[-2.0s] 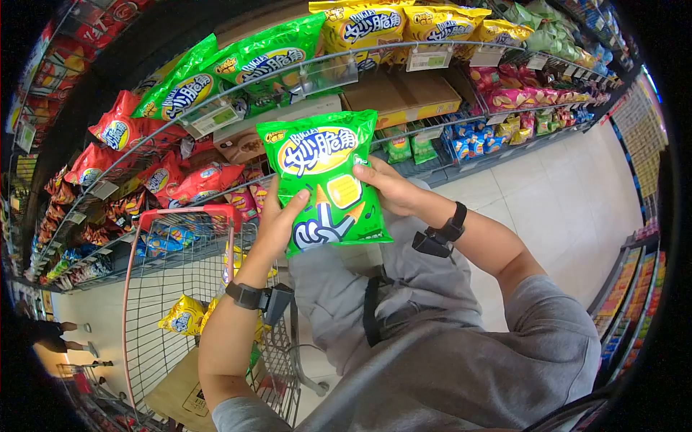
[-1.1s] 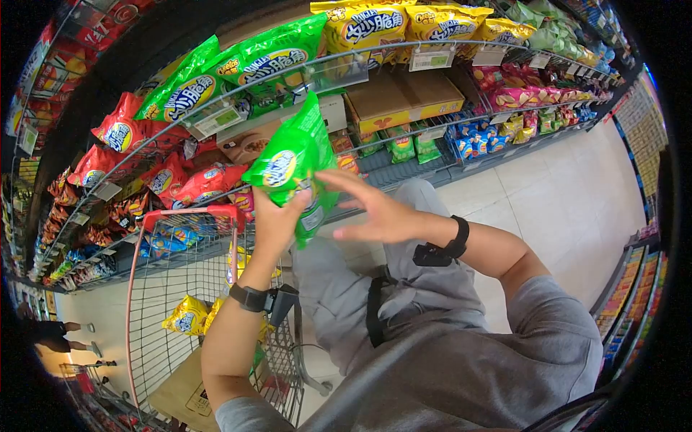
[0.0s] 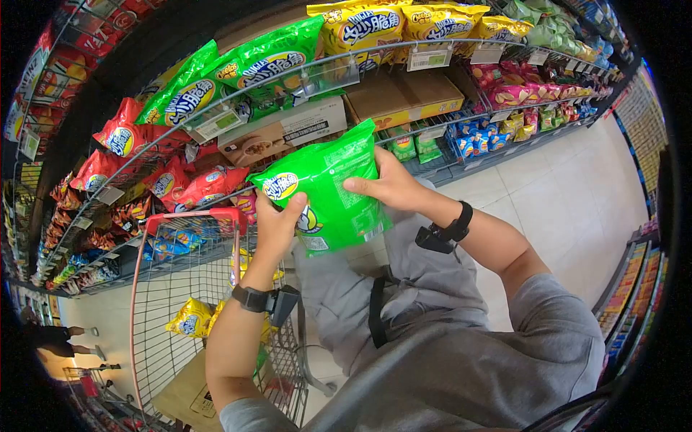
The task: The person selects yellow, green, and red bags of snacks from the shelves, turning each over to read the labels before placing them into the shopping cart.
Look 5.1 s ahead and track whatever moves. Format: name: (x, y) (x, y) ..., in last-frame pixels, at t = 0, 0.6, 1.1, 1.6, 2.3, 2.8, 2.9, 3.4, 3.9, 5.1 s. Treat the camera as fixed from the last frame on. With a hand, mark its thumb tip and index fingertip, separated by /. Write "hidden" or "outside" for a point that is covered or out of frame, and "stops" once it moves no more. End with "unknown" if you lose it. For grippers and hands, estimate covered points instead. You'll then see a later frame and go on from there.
green Bugles snack bag: (324, 192) (309, 199) (309, 195) (314, 172) (282, 188) (197, 273) (198, 278) (204, 285) stops
red Bugles snack bag: (213, 186) (213, 186) (213, 186) (213, 186) (213, 186) (213, 186) (213, 186) (213, 186) (198, 196) (302, 199)
left hand: (302, 191)/(286, 176) (265, 174)/(276, 171) (266, 173)/(270, 172) (315, 195)/(290, 171) (252, 235)/(222, 170) (169, 330)/(142, 290) (163, 328)/(139, 295) (198, 303)/(194, 283) (326, 256)/(326, 244) (285, 217)/(273, 190)
right hand: (346, 185)/(340, 154) (338, 215)/(325, 188) (337, 220)/(329, 185) (346, 232)/(340, 175) (305, 205)/(299, 177) (206, 296)/(187, 264) (206, 297)/(187, 266) (217, 213)/(211, 201) (231, 190)/(219, 186) (327, 143)/(324, 125)

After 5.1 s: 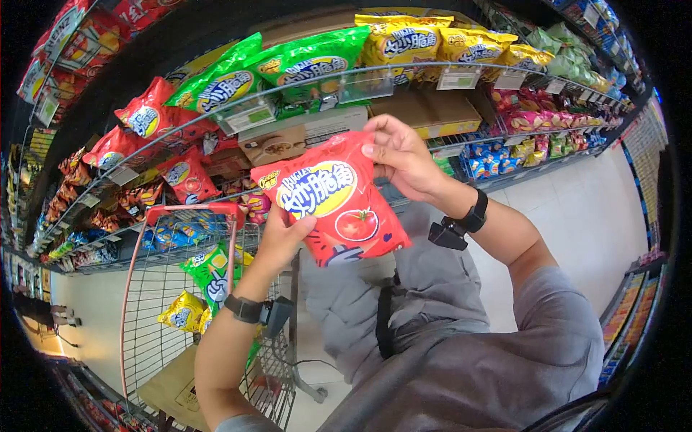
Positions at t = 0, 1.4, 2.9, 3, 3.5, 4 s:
red Bugles snack bag: (333, 200) (334, 183) (323, 211) (326, 201) (306, 176) (323, 189)
left hand: (312, 217)/(300, 190) (322, 215)/(303, 186) (278, 191)/(299, 191) (281, 192)/(289, 188) (316, 213)/(285, 181) (310, 227)/(280, 187)
right hand: (366, 149)/(363, 131) (340, 203)/(344, 160) (340, 203)/(327, 200) (341, 204)/(333, 188) (335, 236)/(331, 181) (344, 191)/(336, 160)

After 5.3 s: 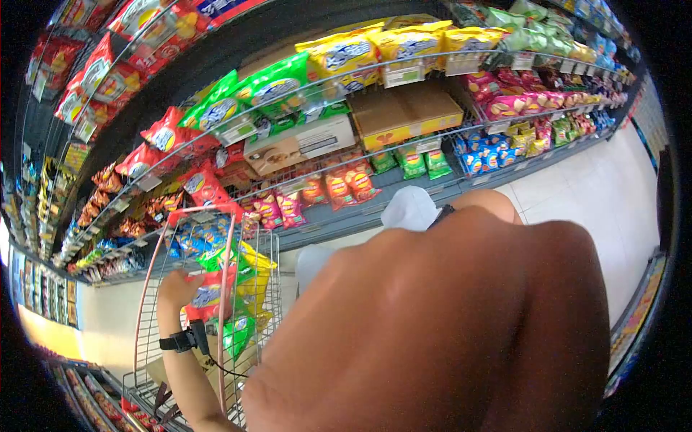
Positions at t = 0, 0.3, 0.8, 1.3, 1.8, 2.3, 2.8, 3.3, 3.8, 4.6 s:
red Bugles snack bag: (210, 295) (200, 317) (186, 320) stops
red Bugles snack bag: (205, 186) (205, 186) (205, 186) (205, 186) (201, 187) (219, 183) (292, 197) (305, 213) (305, 219) (323, 200)
wire shopping cart with red trim: (203, 319) (203, 319) (196, 330) (187, 313) (176, 306) (171, 299) (178, 297) (179, 295) (172, 281) (183, 273)
left hand: (204, 283)/(184, 277) (202, 303)/(184, 303) (234, 265)/(221, 251) (218, 258)/(210, 246) (204, 256)/(196, 239) (211, 243)/(196, 235) (213, 243)/(199, 235) (207, 244)/(202, 235) (220, 226)/(204, 217) (302, 193)/(292, 184)

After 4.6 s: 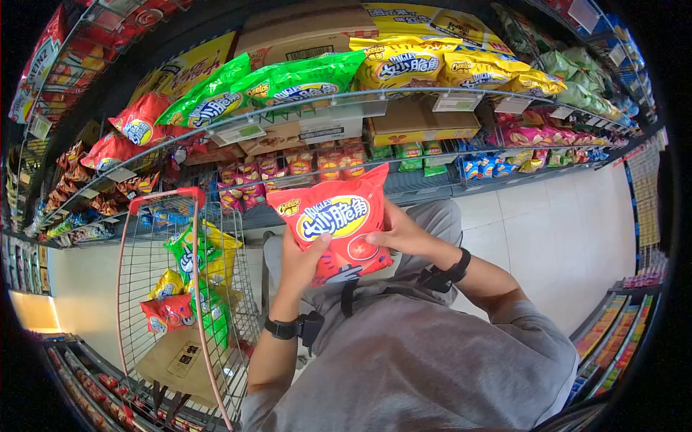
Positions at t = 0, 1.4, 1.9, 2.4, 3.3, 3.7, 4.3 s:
red Bugles snack bag: (336, 225) (329, 189) (331, 220) (333, 225) (318, 214) (329, 205) (330, 206)
left hand: (325, 233)/(310, 214) (331, 235)/(300, 204) (329, 251)/(314, 230) (330, 258)/(319, 236) (295, 226)/(303, 214) (314, 231)/(306, 212) (315, 232)/(309, 213)
right hand: (365, 236)/(359, 192) (350, 228)/(352, 184) (372, 204)/(368, 153) (374, 223)/(362, 177) (358, 225)/(347, 203) (361, 206)/(350, 198) (361, 206)/(351, 201)

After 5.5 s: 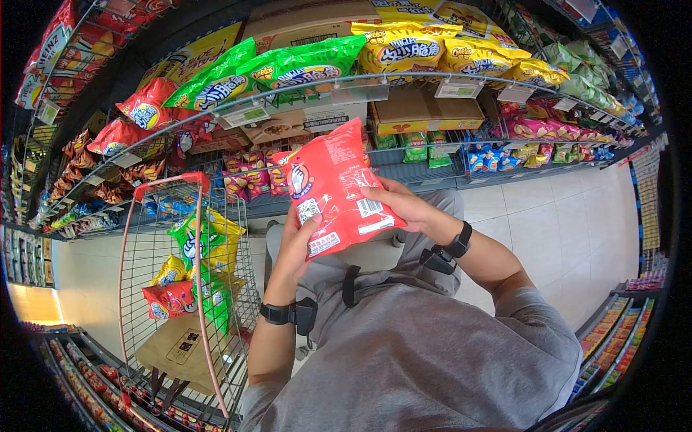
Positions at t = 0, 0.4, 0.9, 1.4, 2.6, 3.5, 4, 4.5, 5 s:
red Bugles snack bag: (333, 189) (332, 188) (301, 178) (177, 208) (216, 248) stops
yellow Bugles snack bag: (404, 49) (404, 49) (404, 49) (404, 49) (404, 49) (428, 13) (446, 14) (458, 11) (472, 9)
left hand: (317, 214)/(310, 195) (318, 217)/(309, 195) (317, 220)/(279, 192) (193, 229)/(167, 225) (210, 199)/(199, 175) (317, 154)/(317, 114) (318, 163)/(315, 116) unknown
right hand: (363, 189)/(354, 184) (362, 192)/(355, 181) (334, 218)/(329, 170) (304, 259)/(281, 241) (437, 81)/(437, 67) outside outside outside outside

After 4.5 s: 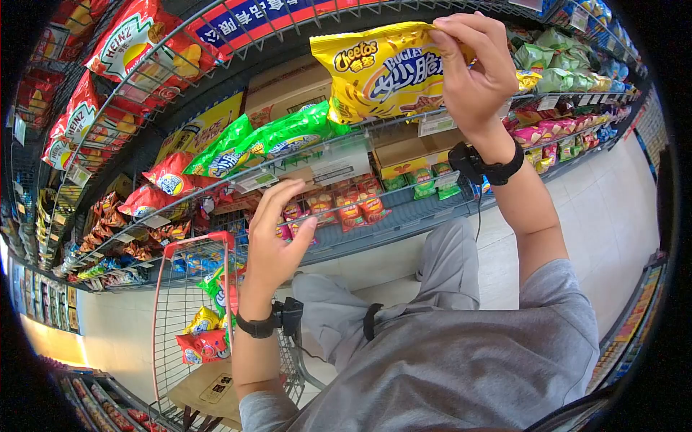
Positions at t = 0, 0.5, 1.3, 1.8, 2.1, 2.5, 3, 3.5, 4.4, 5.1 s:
yellow Bugles snack bag: (389, 72) (396, 70) (323, 233) (344, 249) (346, 251) (339, 246) (340, 247) (348, 230) (339, 251) (336, 244)
right hand: (435, 28)/(439, 23) (458, 26)/(463, 17) (358, 223)/(344, 171) (366, 245)/(355, 221) (370, 241)/(358, 223) (367, 245)/(355, 230) (367, 240)/(355, 232) (368, 229)/(361, 221) (363, 244)/(354, 206) (358, 254)/(348, 235)

